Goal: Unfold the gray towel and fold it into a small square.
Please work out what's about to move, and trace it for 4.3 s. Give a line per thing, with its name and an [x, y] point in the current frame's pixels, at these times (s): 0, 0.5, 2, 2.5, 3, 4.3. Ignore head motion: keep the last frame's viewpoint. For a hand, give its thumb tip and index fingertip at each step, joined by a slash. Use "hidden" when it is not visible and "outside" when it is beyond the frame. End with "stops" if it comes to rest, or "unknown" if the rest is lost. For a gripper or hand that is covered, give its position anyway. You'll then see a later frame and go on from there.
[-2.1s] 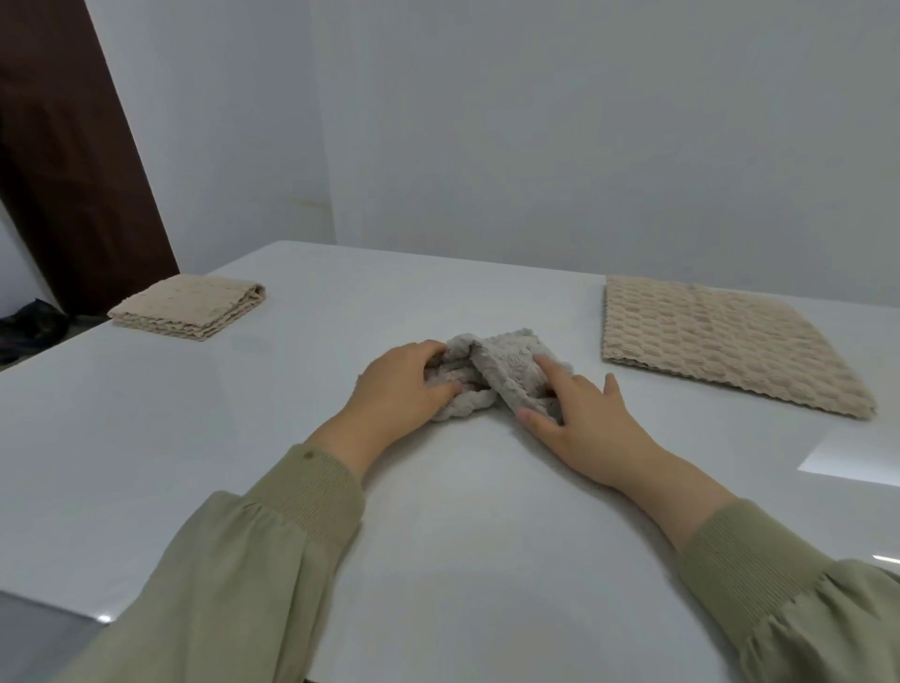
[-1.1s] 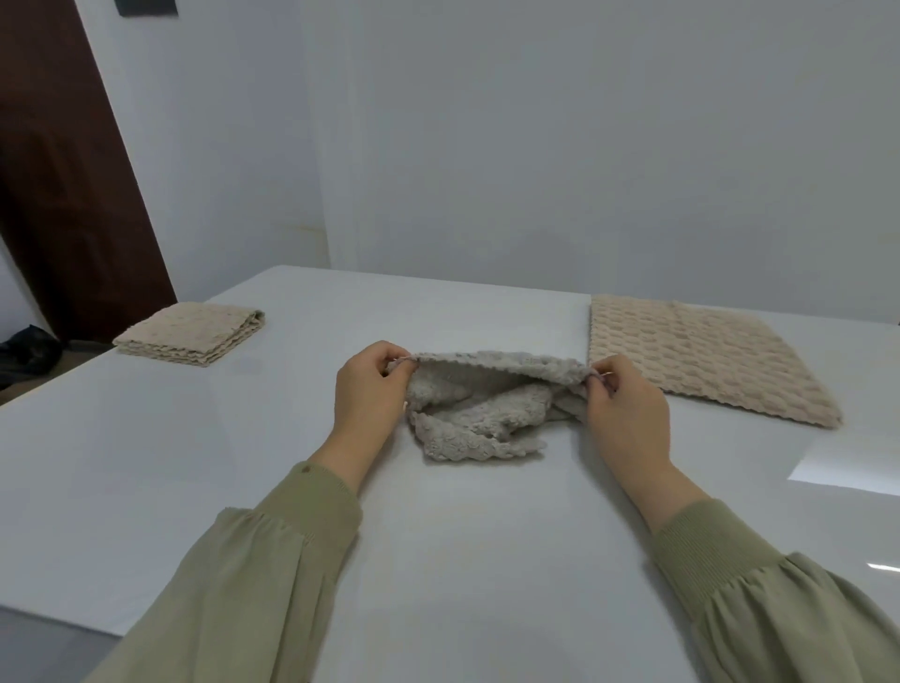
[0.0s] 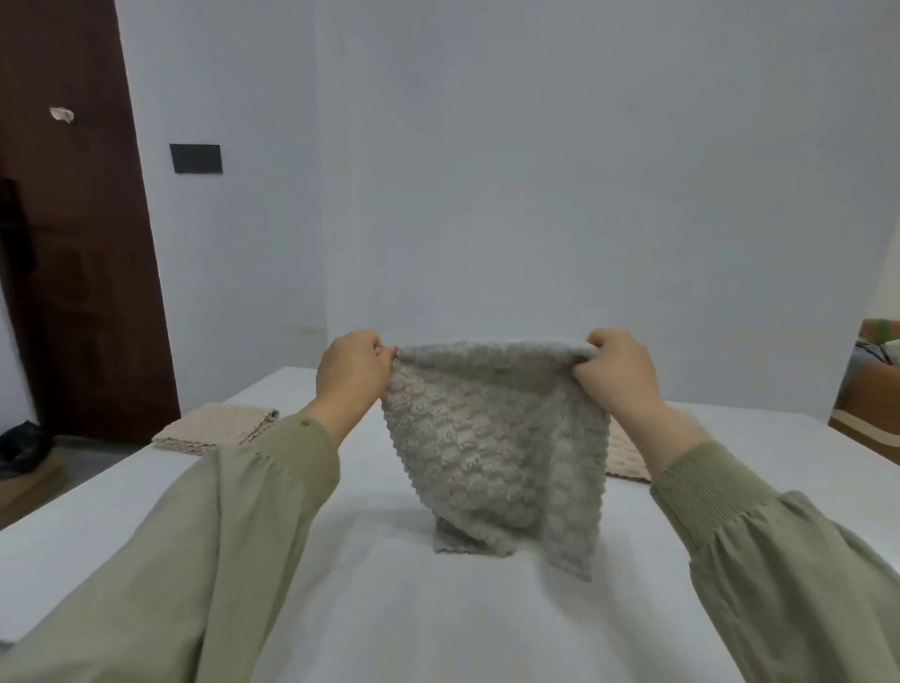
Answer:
gray towel: [499, 439] [478, 351] [475, 509] [462, 523] [464, 527] [467, 492]
left hand: [384, 342]/[377, 366] [399, 319]/[406, 321] [470, 521]/[466, 485] [443, 503]/[436, 470] [394, 448]/[397, 442] [385, 432]/[397, 421]
right hand: [590, 368]/[587, 368] [557, 331]/[532, 311] [514, 504]/[523, 513] [463, 486]/[474, 459] [502, 451]/[506, 457] [545, 424]/[528, 429]

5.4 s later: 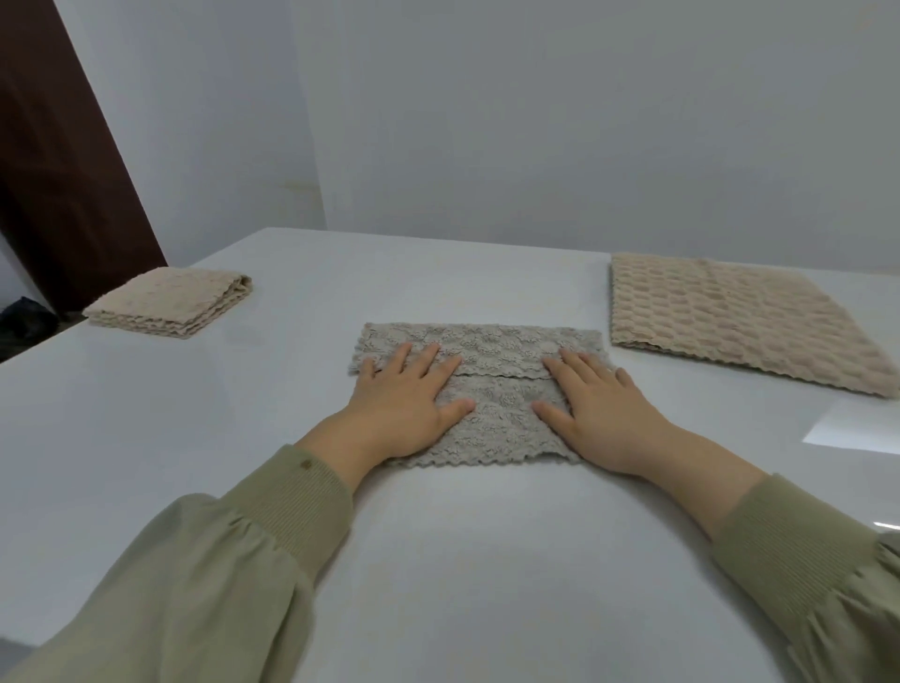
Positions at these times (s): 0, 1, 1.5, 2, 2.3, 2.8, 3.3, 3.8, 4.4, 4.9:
gray towel: [488, 383] [499, 387] [496, 385] [500, 390] [504, 392] [502, 393] [503, 390] [493, 391] stops
left hand: [471, 395]/[457, 349] [383, 394]/[409, 387] [366, 348]/[390, 365] [377, 394]/[380, 388] [377, 404]/[381, 400] [383, 404]/[383, 417] [502, 393]/[471, 424] [468, 375]/[457, 340] [474, 388]/[467, 348] [436, 379]/[436, 377]
right hand: [533, 396]/[544, 349] [645, 376]/[623, 378] [623, 362]/[639, 389] [636, 398]/[650, 422] [671, 382]/[676, 400] [650, 412]/[669, 422] [555, 398]/[583, 432] [507, 370]/[511, 341] [513, 381]/[511, 349] [565, 361]/[571, 363]

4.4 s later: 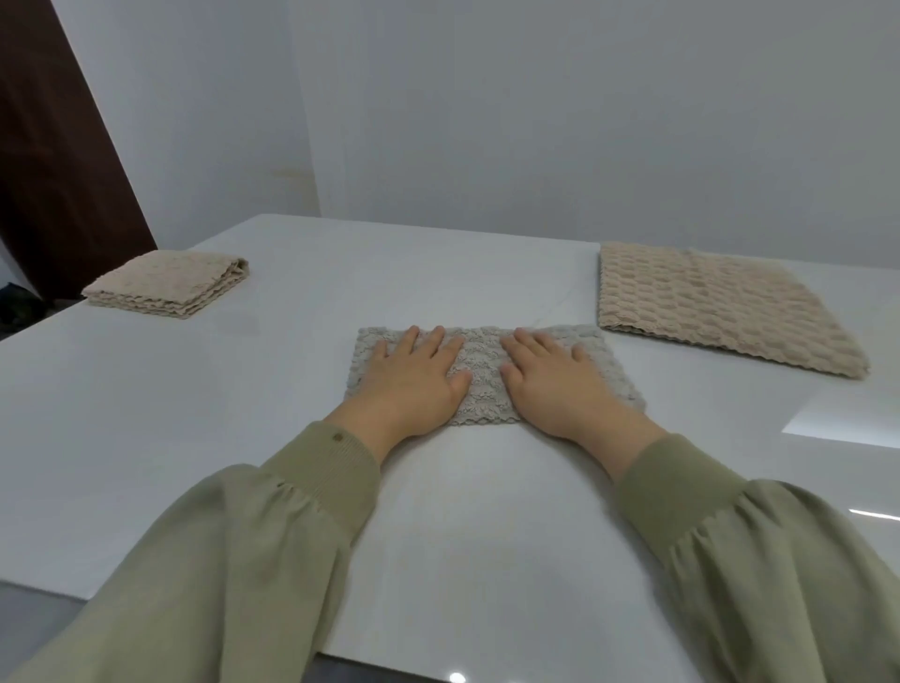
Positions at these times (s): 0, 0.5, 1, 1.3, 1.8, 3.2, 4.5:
gray towel: [485, 373] [484, 373] [470, 365] [475, 384] [487, 390] [496, 420] [492, 379]
left hand: [466, 366]/[459, 329] [430, 357]/[430, 355] [453, 405]/[456, 396] [531, 384]/[530, 385] [451, 354]/[436, 382] [436, 300]/[419, 308] [415, 292]/[427, 276]
right hand: [503, 360]/[502, 330] [552, 340]/[558, 342] [528, 390]/[522, 385] [589, 348]/[581, 327] [531, 400]/[510, 369] [513, 305]/[522, 306] [542, 299]/[529, 281]

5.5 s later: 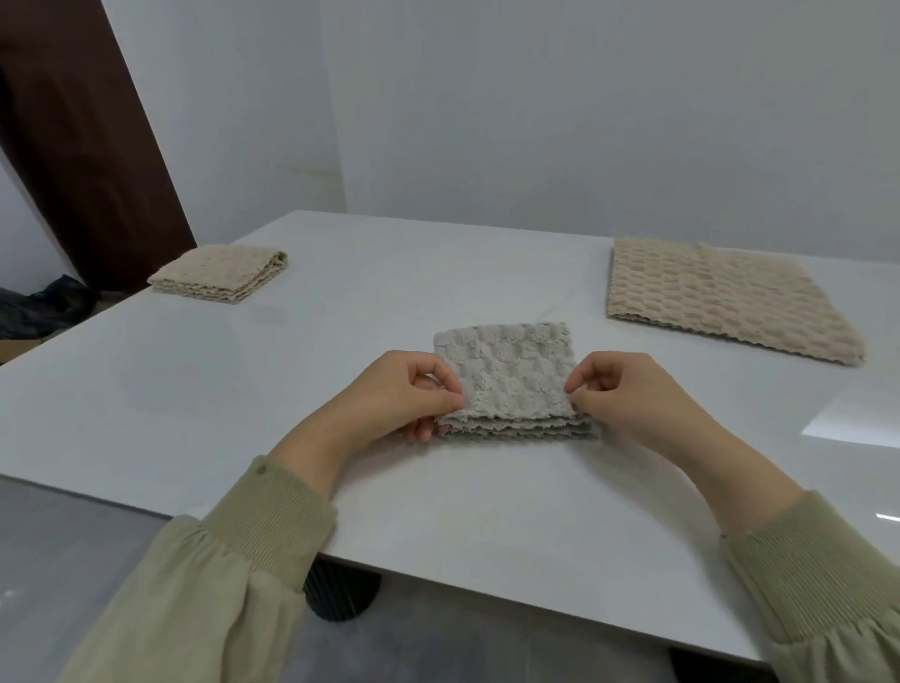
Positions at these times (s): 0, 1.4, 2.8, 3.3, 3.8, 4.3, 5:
gray towel: [512, 379] [509, 381] [522, 380] [516, 389] [494, 391] [524, 382] [498, 346]
left hand: [463, 403]/[457, 401] [447, 331]/[443, 325] [515, 342]/[506, 317] [516, 365]/[511, 329] [484, 378]/[476, 337] [500, 391]/[499, 373] [440, 396]/[455, 400]
right hand: [575, 395]/[567, 395] [562, 335]/[550, 346] [553, 333]/[545, 339] [539, 336]/[524, 326] [506, 360]/[499, 341] [558, 366]/[558, 338] [533, 393]/[527, 376]

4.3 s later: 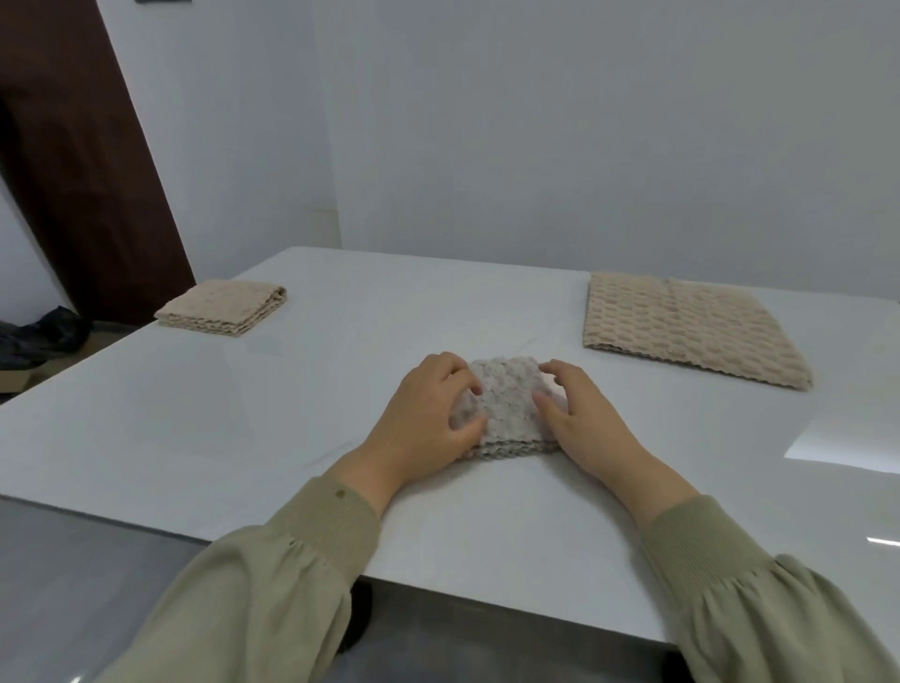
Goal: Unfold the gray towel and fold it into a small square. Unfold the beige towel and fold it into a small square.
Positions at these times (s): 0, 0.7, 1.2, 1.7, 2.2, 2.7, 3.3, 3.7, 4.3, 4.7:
gray towel: [502, 406] [480, 374] [455, 301] [438, 277] [436, 270] [439, 278] stops
beige towel: [685, 323] [685, 323] [685, 323] [685, 323] [685, 323] [685, 323] [688, 324] [688, 328] [606, 380] [532, 404]
left hand: [482, 415]/[480, 398] [428, 420]/[441, 424] [407, 328]/[426, 326] [394, 293]/[413, 287] [412, 292]/[419, 281] [460, 339]/[453, 348] [498, 377]/[483, 348] [489, 369]/[485, 347] [510, 367]/[512, 341] [505, 387]/[500, 370]
right hand: [534, 391]/[534, 366] [513, 416]/[507, 401] [471, 337]/[472, 329] [450, 300]/[452, 294] [454, 293]/[460, 292] [495, 341]/[496, 340] [612, 340]/[617, 338] [618, 316]/[616, 325] [566, 373]/[569, 370] [534, 364]/[534, 348]

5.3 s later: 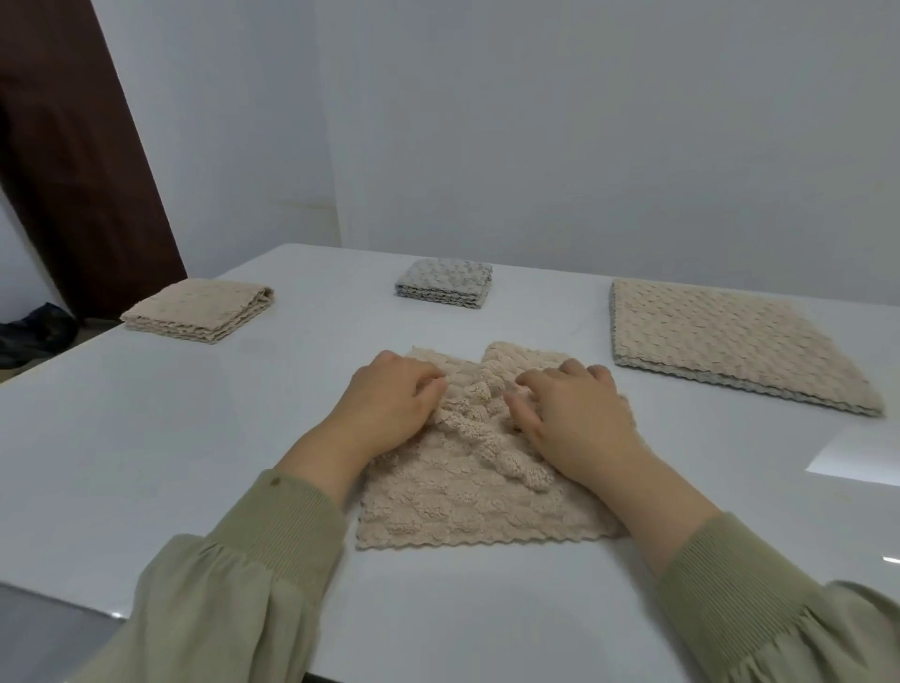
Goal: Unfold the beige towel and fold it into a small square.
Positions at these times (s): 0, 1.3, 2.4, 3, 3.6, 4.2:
beige towel: [489, 439] [503, 429] [500, 471] [502, 443] [526, 472] [520, 426]
left hand: [442, 375]/[445, 380] [479, 479]/[479, 413] [399, 341]/[393, 339] [384, 327]/[395, 321] [392, 354]/[408, 351] [395, 355]/[406, 367]
right hand: [506, 388]/[518, 391] [544, 469]/[548, 412] [563, 353]/[561, 335] [601, 338]/[587, 331] [647, 370]/[663, 389] [663, 362]/[650, 381]

